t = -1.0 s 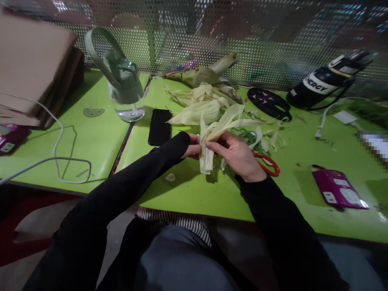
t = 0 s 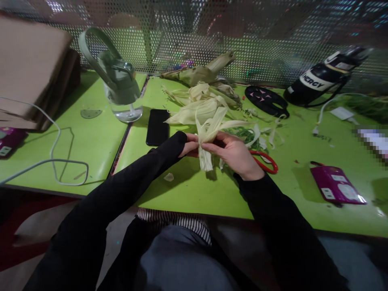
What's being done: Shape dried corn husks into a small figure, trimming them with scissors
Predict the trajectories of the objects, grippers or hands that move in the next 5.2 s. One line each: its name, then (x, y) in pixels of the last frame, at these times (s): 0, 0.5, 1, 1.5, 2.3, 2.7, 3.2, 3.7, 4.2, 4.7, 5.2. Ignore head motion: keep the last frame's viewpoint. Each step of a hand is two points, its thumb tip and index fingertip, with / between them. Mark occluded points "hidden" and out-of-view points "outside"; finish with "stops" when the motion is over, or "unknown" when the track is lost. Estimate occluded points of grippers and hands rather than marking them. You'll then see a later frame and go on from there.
bunch of pale corn husks: (205, 139) (206, 138) (208, 136) (209, 134) (213, 138) (214, 131) (213, 134) (215, 132) (215, 133) (214, 133) (215, 137)
left hand: (208, 147)/(208, 147) (209, 149)/(204, 147) (198, 147)/(202, 147) (205, 148)/(208, 148) (212, 147)/(208, 153) (210, 140)/(212, 141) (211, 138)/(210, 145) (210, 140)/(210, 144) (211, 139)/(210, 142) (210, 143)/(207, 132) (209, 148)/(213, 147)
right hand: (200, 144)/(200, 140) (201, 143)/(204, 135) (206, 139)/(214, 135) (207, 135)/(214, 134) unknown

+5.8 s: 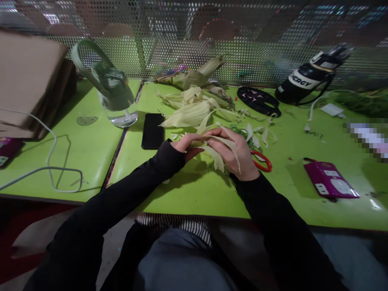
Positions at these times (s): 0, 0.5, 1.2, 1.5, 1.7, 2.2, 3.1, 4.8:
bunch of pale corn husks: (207, 139) (201, 139) (202, 137) (205, 136) (204, 132) (199, 141) (199, 139) (204, 140)
left hand: (203, 149)/(201, 138) (200, 153)/(194, 131) (198, 144)/(196, 128) (198, 140)/(197, 131) (198, 139)/(197, 133) unknown
right hand: (205, 138)/(204, 139) (201, 143)/(204, 139) (200, 141)/(199, 142) (200, 141)/(200, 144) (199, 141)/(202, 140) (204, 140)/(202, 137) (200, 147)/(205, 142) (196, 144)/(196, 139)

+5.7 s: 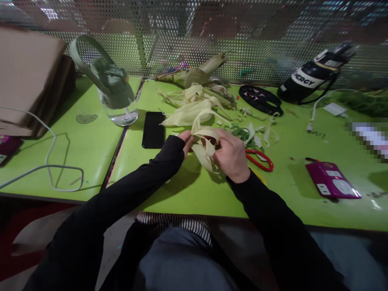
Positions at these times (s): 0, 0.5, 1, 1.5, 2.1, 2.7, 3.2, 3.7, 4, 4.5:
bunch of pale corn husks: (201, 139) (203, 139) (191, 134) (201, 133) (207, 138) (209, 145) (207, 143) (198, 157) (194, 163) (190, 163)
right hand: (201, 139)/(201, 137) (199, 142)/(201, 139) (198, 142)/(203, 136) (198, 140)/(198, 142) (204, 135)/(209, 134) (206, 138)/(212, 138) (211, 128)/(220, 116) (199, 136)/(208, 134) stops

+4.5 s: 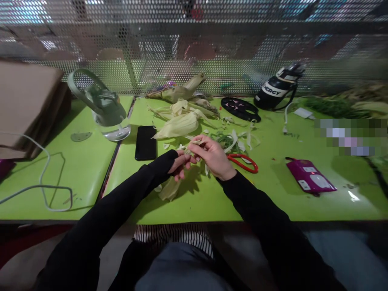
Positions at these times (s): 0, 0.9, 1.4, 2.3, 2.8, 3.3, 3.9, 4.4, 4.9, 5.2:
bunch of pale corn husks: (180, 171) (186, 177) (186, 175) (175, 164) (175, 165) (173, 163) (175, 166) (174, 168) (171, 163) (174, 169)
thin green husk strip: hidden hidden hidden (241, 139) (252, 119) (245, 117) (191, 153) (189, 152) stops
left hand: (191, 155)/(193, 161) (199, 152)/(194, 165) (203, 153)/(201, 164) (190, 145)/(181, 152) (190, 146)/(182, 152) (184, 141)/(181, 148) (187, 146)/(186, 151) (188, 145)/(187, 152) (178, 138)/(182, 143) (186, 145)/(188, 152)
right hand: (187, 145)/(191, 144) (193, 152)/(192, 154) (194, 149)/(194, 152) (243, 137)/(241, 136) (260, 98)/(257, 100) (245, 82)/(246, 84) (189, 152)/(195, 148) (190, 150)/(187, 151) (190, 149)/(193, 144) (189, 150)/(193, 144)

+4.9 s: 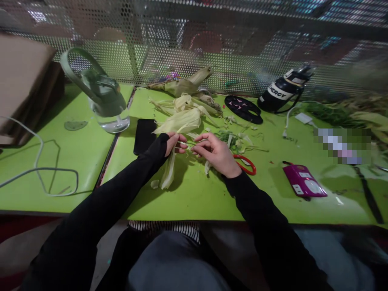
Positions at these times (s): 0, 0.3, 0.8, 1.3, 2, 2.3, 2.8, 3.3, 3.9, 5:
bunch of pale corn husks: (172, 160) (174, 166) (172, 168) (190, 145) (190, 140) (190, 141) (191, 142) (175, 165) (195, 150) (195, 165)
thin green husk strip: (190, 146) (190, 147) (192, 144) (192, 147) (192, 144) (193, 145) (194, 152) (187, 151) (195, 155) (200, 159)
left hand: (180, 135)/(184, 140) (188, 142)/(190, 150) (183, 141)/(188, 145) (188, 146)/(185, 154) (189, 139)/(189, 153) (191, 139)/(191, 154) (192, 151)/(190, 160) (191, 141)/(190, 146) (192, 155)/(190, 156) (202, 158)/(195, 161)
right hand: (192, 147)/(196, 142) (191, 148)/(195, 142) (195, 146)/(195, 149) (193, 145)/(190, 148) (192, 145)/(192, 144) (193, 146)/(194, 147) (195, 151)/(197, 155) (191, 153)/(189, 153) (195, 151)/(200, 156) (202, 154)/(206, 156)

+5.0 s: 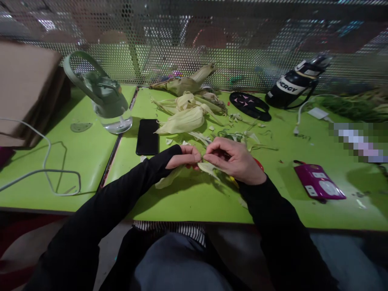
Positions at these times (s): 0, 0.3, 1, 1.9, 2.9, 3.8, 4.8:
bunch of pale corn husks: (197, 165) (194, 162) (199, 172) (184, 164) (179, 162) (183, 158) (185, 154)
thin green husk strip: (202, 158) (203, 151) (203, 163) (201, 146) (197, 139) (194, 144) (195, 143)
left hand: (204, 158)/(197, 161) (204, 150)/(197, 155) (210, 171)/(201, 165) (207, 150)/(193, 148) (202, 146)/(190, 133) (197, 146)/(193, 134) (194, 147)/(196, 136)
right hand: (204, 153)/(209, 156) (202, 154)/(207, 156) (201, 159)/(206, 160) (202, 149)/(198, 143) (202, 145)/(195, 136) (194, 149)/(197, 148) (195, 149)/(197, 150)

